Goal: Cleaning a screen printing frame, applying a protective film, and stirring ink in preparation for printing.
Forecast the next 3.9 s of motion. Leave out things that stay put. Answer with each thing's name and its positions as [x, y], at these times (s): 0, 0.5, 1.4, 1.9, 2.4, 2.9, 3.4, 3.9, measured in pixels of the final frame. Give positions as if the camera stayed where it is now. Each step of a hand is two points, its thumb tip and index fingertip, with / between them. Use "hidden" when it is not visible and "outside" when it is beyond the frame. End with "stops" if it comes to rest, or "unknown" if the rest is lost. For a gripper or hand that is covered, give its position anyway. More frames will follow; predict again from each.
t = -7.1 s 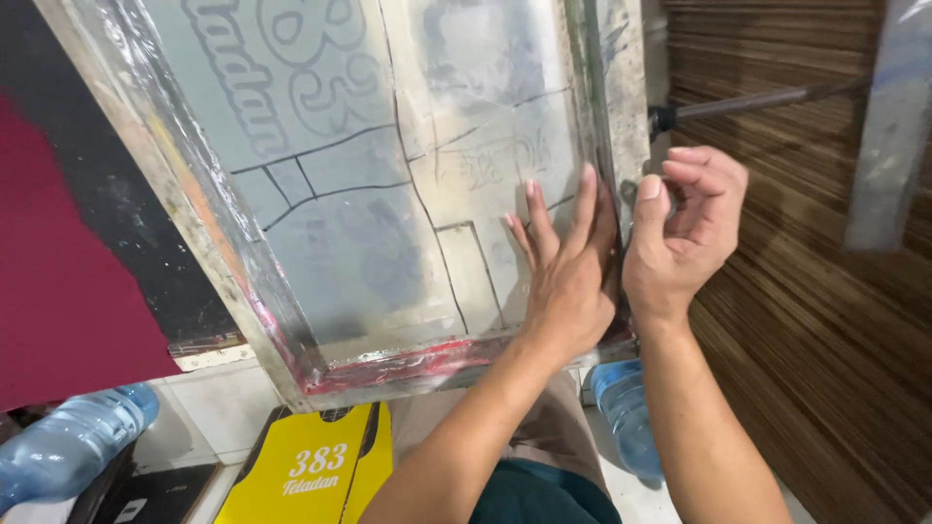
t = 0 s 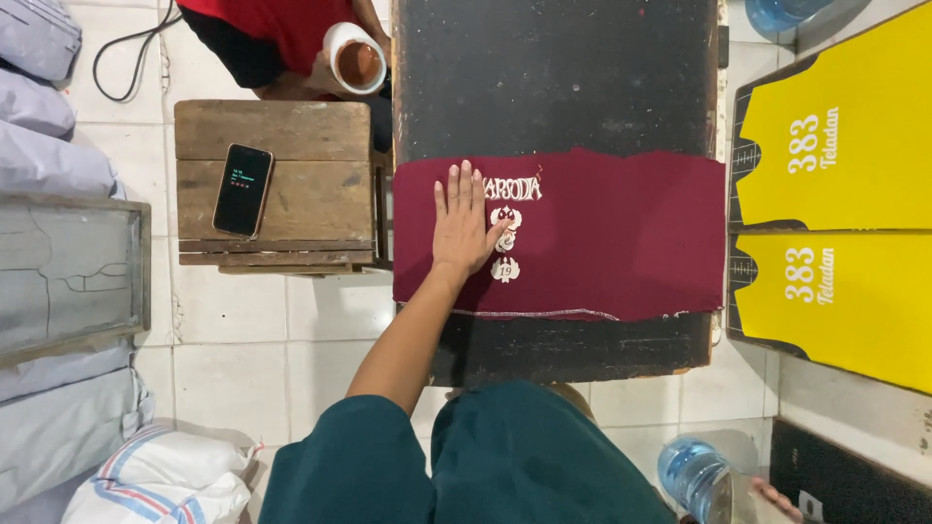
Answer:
wooden screen printing frame with red-stained edge: hidden hidden [722, 236] [500, 201] [452, 157] [449, 165] [453, 165] [448, 159]
left hand: [510, 221]/[479, 178] [705, 474]/[727, 392] [548, 350]/[524, 302] [369, 295]/[343, 264] [340, 262]/[315, 237] [334, 260]/[310, 236] [330, 259]/[312, 237] [327, 255]/[317, 236]

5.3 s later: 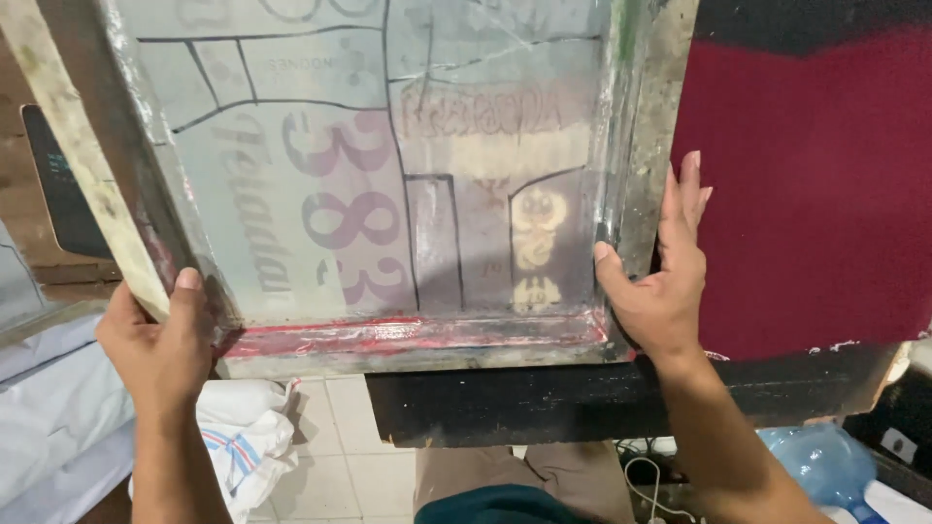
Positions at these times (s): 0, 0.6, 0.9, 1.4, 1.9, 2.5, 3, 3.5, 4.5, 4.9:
wooden screen printing frame with red-stained edge: [376, 51] [383, 59] [383, 62] [388, 68] [395, 71] [387, 82] [394, 133] [395, 159] stops
left hand: [185, 275]/[179, 302] [188, 274]/[180, 302] [186, 274]/[177, 304] [185, 273]/[176, 303] [187, 272]/[178, 304] [188, 274]/[181, 295] [465, 370]/[406, 317] [448, 369]/[413, 332] [446, 362]/[413, 336] [442, 348]/[415, 338]

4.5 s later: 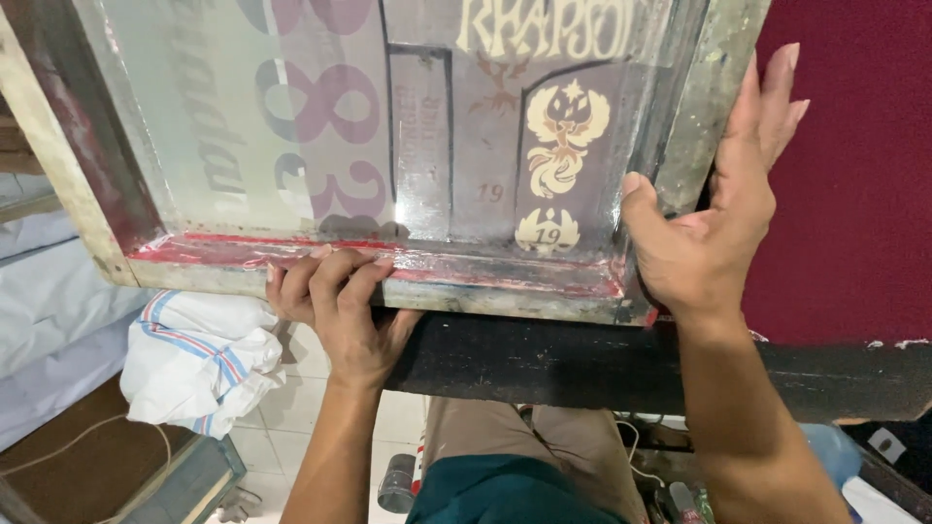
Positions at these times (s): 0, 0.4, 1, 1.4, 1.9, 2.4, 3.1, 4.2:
wooden screen printing frame with red-stained edge: [382, 29] [384, 24] [386, 26] [386, 26] [385, 33] [385, 41] [389, 49] [386, 49]
left hand: [421, 303]/[387, 269] [420, 288]/[389, 271] [418, 294]/[390, 272] [419, 299]/[389, 272] [418, 297]/[389, 273] [419, 284]/[393, 269] [416, 287]/[388, 270] [420, 292]/[391, 270]

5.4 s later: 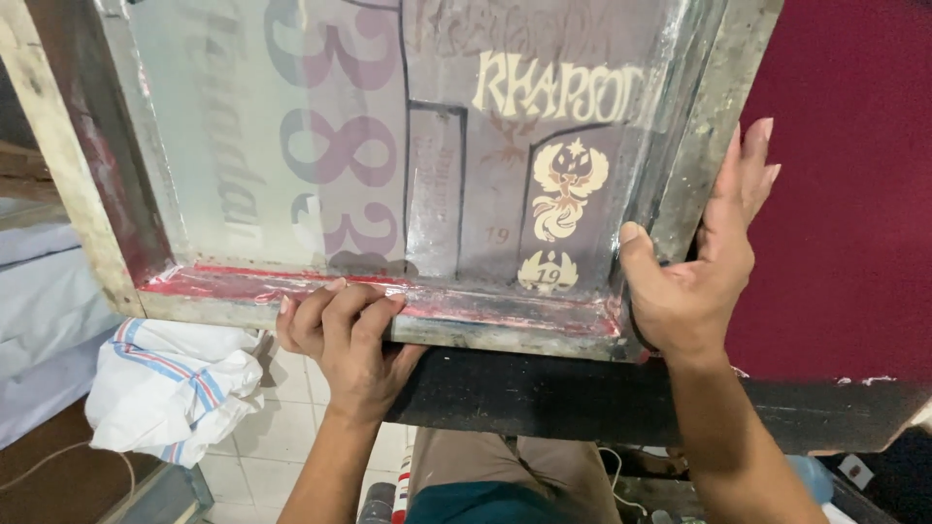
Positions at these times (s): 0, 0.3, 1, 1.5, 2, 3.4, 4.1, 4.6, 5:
wooden screen printing frame with red-stained edge: [400, 22] outside outside outside stops
white jar of dark red ink: hidden hidden hidden outside outside [146, 347] [380, 485] [328, 463] [285, 429]
green plastic spatula: hidden hidden hidden outside outside [238, 262] [543, 453] [518, 444] [486, 364]
left hand: [424, 312]/[399, 308] [428, 323]/[402, 307] [322, 424]/[205, 364] outside outside unknown
right hand: [631, 223]/[742, 137] [631, 225]/[761, 137] [634, 230]/[690, 141] [762, 387]/[804, 334] [602, 396]/[669, 377] unknown

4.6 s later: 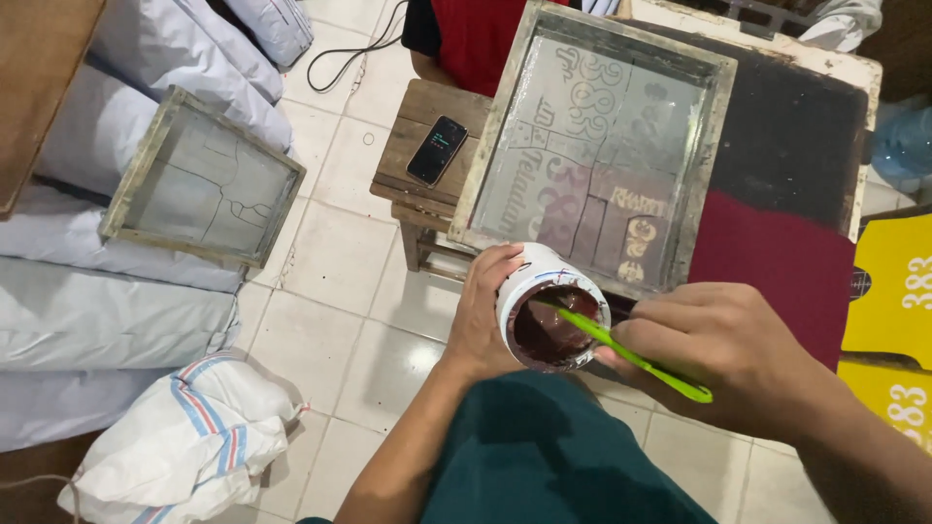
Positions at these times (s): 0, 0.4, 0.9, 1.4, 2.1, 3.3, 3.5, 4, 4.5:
white jar of dark red ink: [550, 309] [523, 298] [535, 286] [567, 263] [515, 233] [526, 261] [530, 258] [557, 239] [617, 222]
green plastic spatula: [623, 351] [599, 320] [634, 323] [697, 306] [734, 261] [676, 242] [689, 246] [726, 247] [684, 253]
left hand: [567, 355]/[521, 264] [534, 324]/[488, 238] [570, 288]/[541, 213] [627, 272]/[585, 192] [613, 236]/[565, 174] [618, 265]/[561, 199] [620, 265]/[566, 199] [619, 256]/[587, 185] [668, 237]/[651, 164]
right hand: [601, 358]/[637, 356] [582, 296]/[593, 303] [678, 266]/[666, 293] [809, 255]/[792, 273] [838, 227]/[839, 242] [746, 212]/[743, 224] [759, 215]/[753, 232] [809, 216]/[798, 235] [760, 215]/[759, 216]

